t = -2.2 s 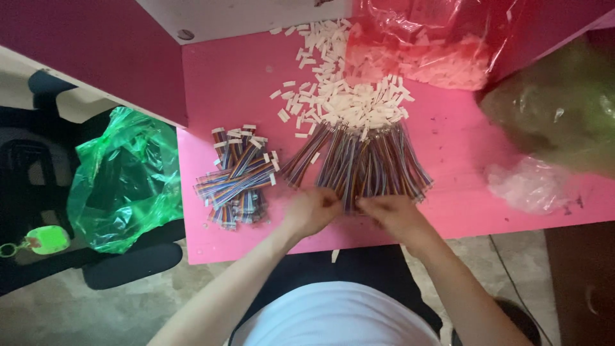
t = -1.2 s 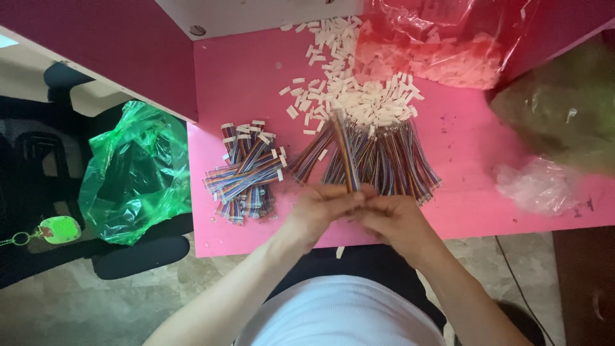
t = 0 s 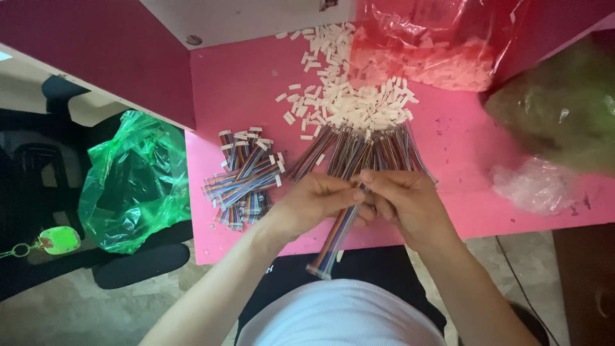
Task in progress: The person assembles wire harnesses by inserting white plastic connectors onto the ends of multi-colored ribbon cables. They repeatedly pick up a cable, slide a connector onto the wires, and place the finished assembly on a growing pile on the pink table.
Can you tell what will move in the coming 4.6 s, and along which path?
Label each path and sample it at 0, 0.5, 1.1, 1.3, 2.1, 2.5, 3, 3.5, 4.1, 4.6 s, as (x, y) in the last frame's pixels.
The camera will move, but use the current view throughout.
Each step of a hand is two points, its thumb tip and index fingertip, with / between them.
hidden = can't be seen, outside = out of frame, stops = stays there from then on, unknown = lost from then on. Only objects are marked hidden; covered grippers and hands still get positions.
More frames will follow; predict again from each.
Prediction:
multi-colored ribbon cable: (338, 231) (319, 226) (314, 238) (312, 239) (304, 231) (302, 228) (304, 229) (304, 229) (323, 210) (323, 210)
white plastic connector: hidden hidden (368, 205) (347, 201) (358, 216) (356, 214) (353, 214) (352, 207) stops
left hand: (357, 194)/(369, 200) (344, 203)/(350, 211) (350, 226)/(355, 233) (350, 226)/(354, 236) (344, 223)/(345, 232) (343, 219)/(345, 226) (345, 223)/(344, 230) (347, 219)/(345, 225) (348, 214)/(339, 222) (343, 213)/(333, 221)
right hand: (369, 175)/(357, 185) (372, 196)/(362, 179) (365, 212)/(354, 203) (364, 215)/(350, 204) (370, 212)/(352, 207) (366, 213)/(354, 204) (356, 219)/(350, 213) (355, 214)/(351, 209) (355, 212)/(353, 209) (353, 208)/(350, 208)

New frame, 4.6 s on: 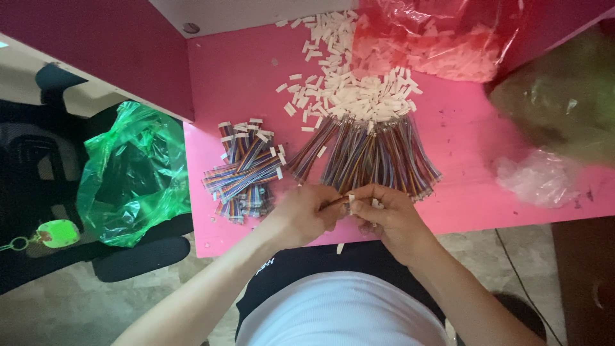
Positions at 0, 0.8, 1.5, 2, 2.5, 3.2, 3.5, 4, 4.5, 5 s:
multi-colored ribbon cable: (325, 206) (253, 190) (245, 169) stops
multi-colored ribbon cable: hidden hidden hidden (344, 169) (356, 192) (340, 155) (329, 182) (336, 222) (333, 221) (328, 220)
white plastic connector: (351, 200) (314, 185) (281, 172) stops
left hand: (345, 209)/(335, 216) (292, 196)/(302, 192) (336, 198)/(325, 172) (339, 198)/(336, 176) (329, 161)/(357, 181) (350, 184)/(359, 183) (316, 143)/(331, 145) (363, 192)/(368, 195) (359, 190)/(366, 193) (355, 189)/(364, 192)
right hand: (356, 204)/(352, 203) (370, 209)/(363, 202) (368, 201)/(359, 204) (354, 196)/(344, 206) (378, 205)/(378, 221) (356, 208)/(354, 215) (351, 226)/(351, 233) (364, 171)/(356, 182) (373, 166)/(360, 183) (378, 169)/(382, 203)

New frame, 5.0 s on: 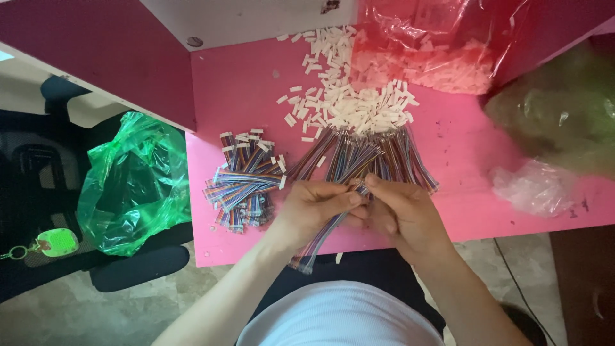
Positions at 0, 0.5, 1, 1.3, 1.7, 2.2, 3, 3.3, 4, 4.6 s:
multi-colored ribbon cable: (329, 228) (331, 235) (325, 229) (315, 239) (314, 241) (314, 242) (306, 236) (307, 234) (304, 234) (303, 240)
white plastic connector: hidden hidden hidden hidden (360, 204) (361, 219) (363, 222) (364, 222) (361, 218) (353, 212)
white plastic connector: hidden hidden hidden (375, 198) (376, 155) stops
left hand: (355, 197)/(363, 200) (358, 203)/(367, 208) (353, 199)/(360, 204) (345, 216)/(353, 219) (346, 222)/(353, 229) (348, 225)/(355, 230) (347, 230)/(345, 240) (347, 227)/(345, 237) (348, 225)/(347, 234) (345, 224)/(343, 233)
right hand: (377, 178)/(381, 211) (370, 183)/(357, 190) (380, 180)/(367, 205) (373, 210)/(365, 176) (369, 214)/(353, 185) (369, 215)/(357, 212) (374, 220)/(358, 212) (375, 219)/(360, 212) (373, 215)/(358, 208) (357, 219)/(354, 212)

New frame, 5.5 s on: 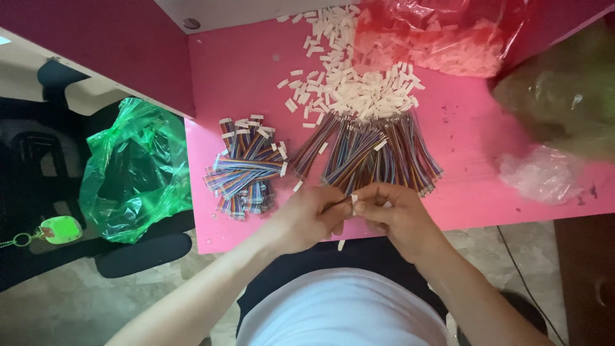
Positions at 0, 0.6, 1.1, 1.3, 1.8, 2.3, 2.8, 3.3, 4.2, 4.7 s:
multi-colored ribbon cable: (322, 212) (237, 167) (229, 175) stops
multi-colored ribbon cable: hidden hidden hidden hidden hidden (359, 170) (378, 152) (345, 178) (332, 222) (312, 215)
white plastic connector: (355, 199) (255, 150) (249, 151) stops
left hand: (348, 210)/(340, 222) (251, 157)/(249, 154) (299, 181)/(296, 176) (318, 175)/(313, 175) (327, 189)/(323, 186) (346, 199)/(337, 194) (356, 195)/(368, 198) (341, 138)/(356, 138) (363, 190)/(373, 193) (348, 191)/(355, 199)
right hand: (357, 209)/(356, 205) (335, 171)/(338, 171) (330, 146)/(321, 135) (323, 144)/(324, 152) (372, 168)/(366, 182) (353, 190)/(355, 210) (368, 204)/(367, 214) (356, 230)/(365, 240) (370, 161)/(354, 169) (381, 188)/(364, 175)

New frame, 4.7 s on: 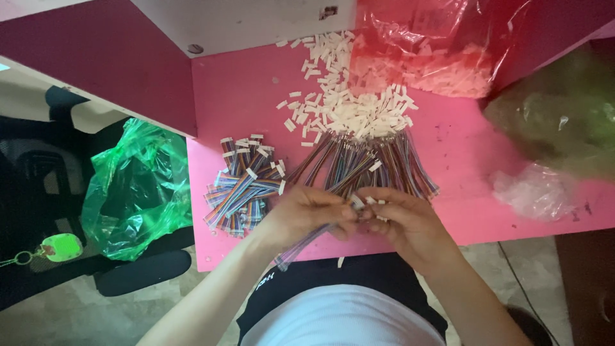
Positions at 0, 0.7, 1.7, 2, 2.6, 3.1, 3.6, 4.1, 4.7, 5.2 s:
multi-colored ribbon cable: (313, 235) (317, 252) (309, 244) (309, 242) (308, 242) (307, 243) (310, 243) (329, 224) (328, 218) (232, 191)
white plastic connector: hidden (370, 233) (367, 226) (366, 224) (362, 224) (360, 228) (355, 220) (356, 217) (349, 213) (297, 193)
left hand: (347, 211)/(354, 217) (357, 240)/(362, 245) (353, 236)/(351, 244) (352, 233)/(352, 241) (350, 236)/(349, 242) (350, 236)/(347, 244) (342, 227)/(343, 240) (353, 225)/(348, 239) (340, 225)/(331, 234) (265, 176)/(257, 169)
right hand: (379, 206)/(363, 194) (372, 227)/(358, 223) (376, 220)/(367, 218) (375, 219)/(366, 217) (366, 223)/(362, 220) (363, 227)/(359, 226) (359, 223)/(356, 220) (362, 218)/(357, 216) (355, 215)/(351, 215) (370, 171)/(382, 160)

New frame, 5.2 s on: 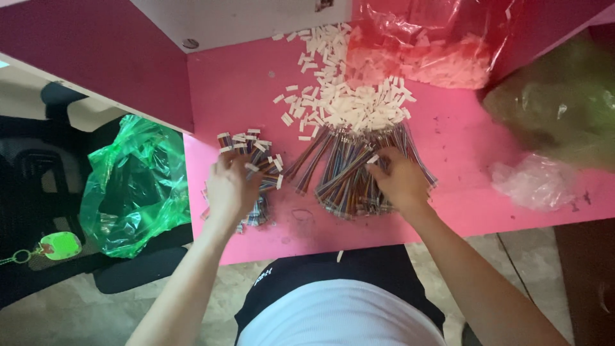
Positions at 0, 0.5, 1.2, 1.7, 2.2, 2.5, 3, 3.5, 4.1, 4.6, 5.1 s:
multi-colored ribbon cable: (344, 171) (348, 172) (371, 155) (362, 157) (333, 200) (335, 233) (333, 234) (314, 222) (311, 241) (307, 239) (304, 237)
white plastic connector: (294, 189) (240, 169) stops
white plastic connector: hidden hidden hidden hidden hidden hidden hidden (370, 191) (366, 217) stops
left hand: (263, 172)/(255, 165) (317, 194)/(315, 188) (351, 207)/(360, 186) (353, 199)/(368, 201) (328, 160)/(338, 158) (358, 201)/(362, 203) (357, 200)/(366, 208) (338, 190)/(348, 191) (351, 221)/(356, 231) (348, 227)/(352, 236) (348, 225)/(351, 236)
right hand: (368, 167)/(381, 155) (371, 163)/(378, 148) (367, 194)/(362, 204) (365, 213)/(359, 228) (351, 236)/(342, 232) (369, 177)/(374, 198) (361, 173)/(352, 184) (387, 177)/(359, 175) (376, 216)/(369, 197) (374, 215)/(359, 209) (374, 218)/(359, 210)

